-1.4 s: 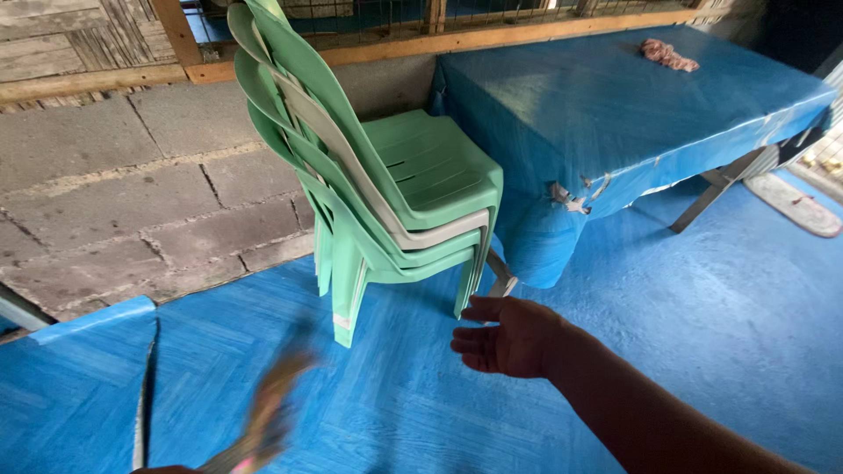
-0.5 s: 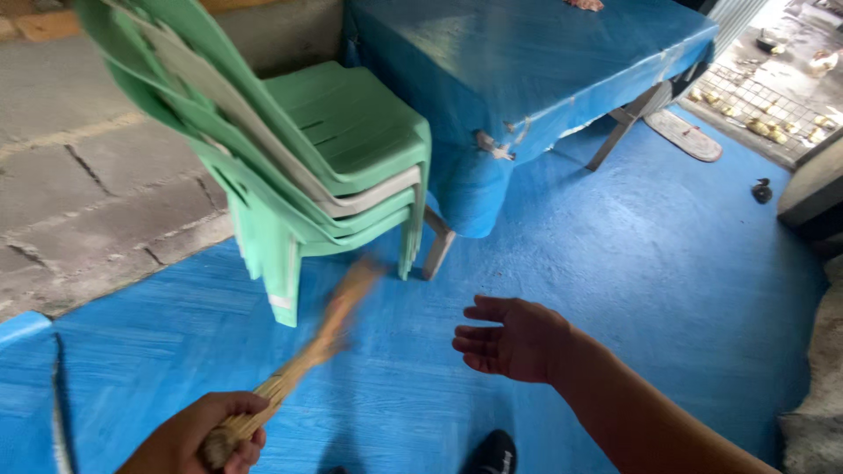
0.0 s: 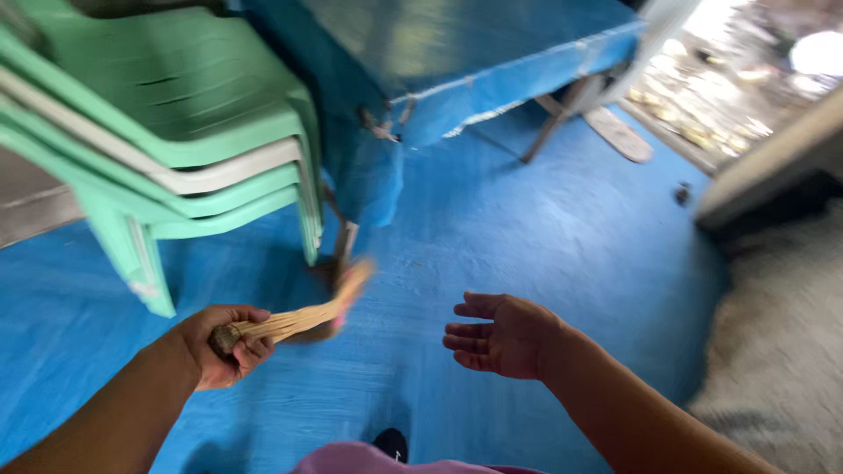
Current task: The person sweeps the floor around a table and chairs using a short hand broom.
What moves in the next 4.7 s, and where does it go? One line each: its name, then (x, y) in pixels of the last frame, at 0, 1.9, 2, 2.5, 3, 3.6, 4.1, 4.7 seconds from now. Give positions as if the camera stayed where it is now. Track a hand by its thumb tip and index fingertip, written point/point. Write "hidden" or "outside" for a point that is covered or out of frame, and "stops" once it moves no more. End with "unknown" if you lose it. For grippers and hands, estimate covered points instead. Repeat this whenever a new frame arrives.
short straw hand broom: (314, 317) (414, 234) (400, 241) (420, 252) (410, 215) (504, 198) (453, 183) (530, 106)
left hand: (259, 318)/(263, 338) (349, 301)/(352, 271) (329, 299)/(331, 273) (407, 254)/(409, 266) (411, 251)/(400, 259) (476, 216)/(475, 235) (458, 181)/(457, 191) (530, 115)/(528, 139)
right hand: (464, 294)/(452, 311) (530, 189)/(515, 207) (526, 187)/(512, 206) (554, 193)/(539, 212) (535, 209)/(520, 225) (605, 171)/(587, 187) (633, 161)/(616, 177) (534, 104)/(524, 120)

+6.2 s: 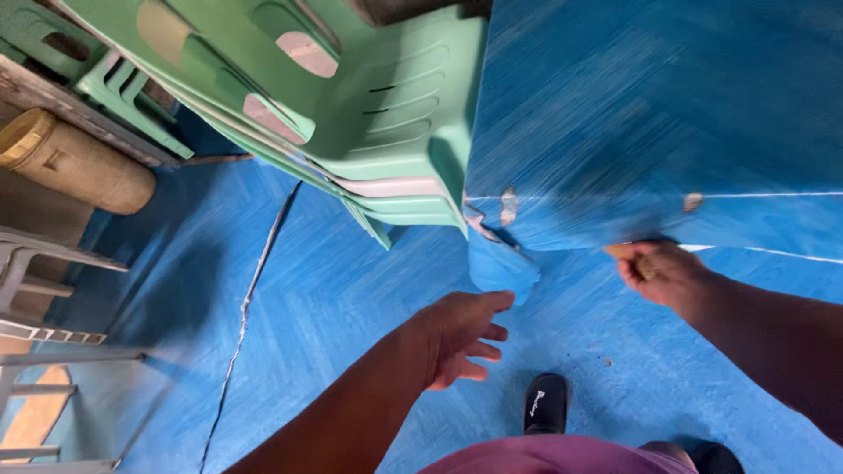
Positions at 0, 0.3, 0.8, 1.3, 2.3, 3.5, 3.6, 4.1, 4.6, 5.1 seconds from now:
short straw hand broom: (624, 252) (740, 262) (689, 320) outside outside (719, 410) (742, 414) outside (737, 462) outside
left hand: (509, 297)/(499, 307) (563, 290)/(548, 306) (757, 284)/(704, 288) (831, 358)/(772, 353) outside (699, 363)/(654, 365) (700, 378)/(664, 378) outside/(777, 466) outside outside
right hand: (629, 241)/(630, 237) (753, 240)/(755, 240) (729, 340)/(714, 348) outside outside outside outside outside outside outside

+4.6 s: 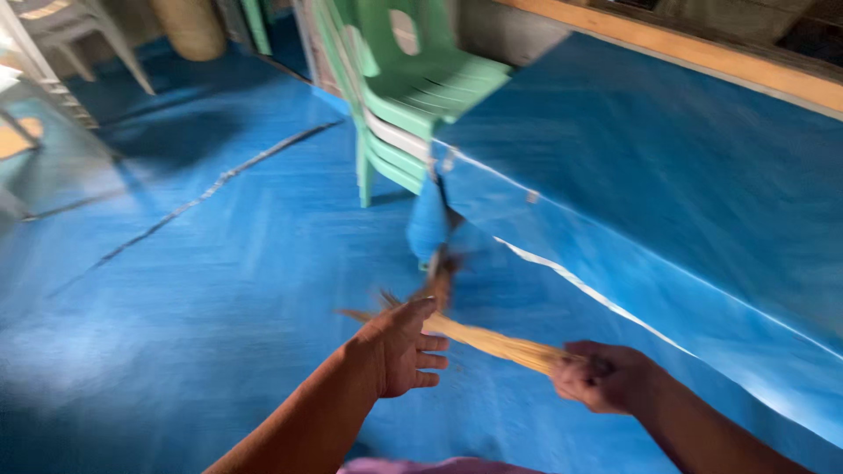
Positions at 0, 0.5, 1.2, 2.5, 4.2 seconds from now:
short straw hand broom: (474, 337) (481, 370) (309, 318) (369, 306) (60, 148)
left hand: (434, 296)/(428, 309) (273, 270)/(286, 288) (150, 292)/(179, 310) (193, 238)/(214, 261) outside
right hand: (570, 349)/(568, 366) (473, 355)/(484, 365) (366, 301)/(361, 319) (388, 292)/(392, 297) (38, 117)/(30, 123)

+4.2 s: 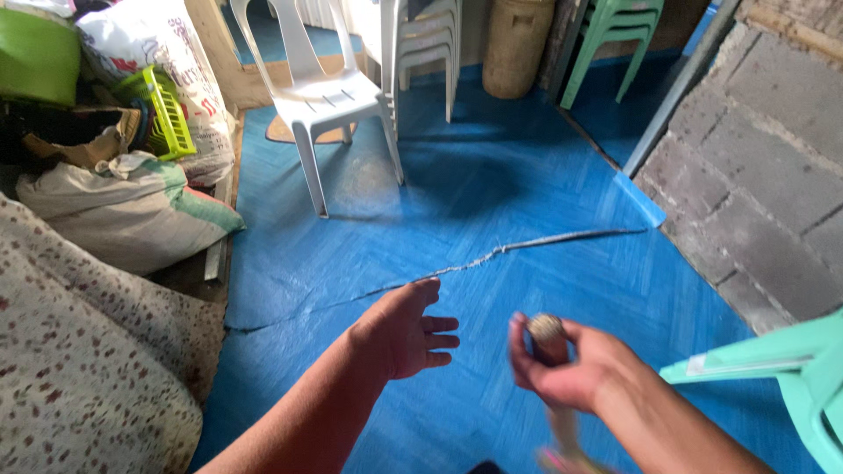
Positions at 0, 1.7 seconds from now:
short straw hand broom: (561, 415) (486, 241)
left hand: (433, 284)/(436, 300) (415, 113)/(414, 139)
right hand: (536, 331)/(520, 332) (527, 248)/(518, 249)

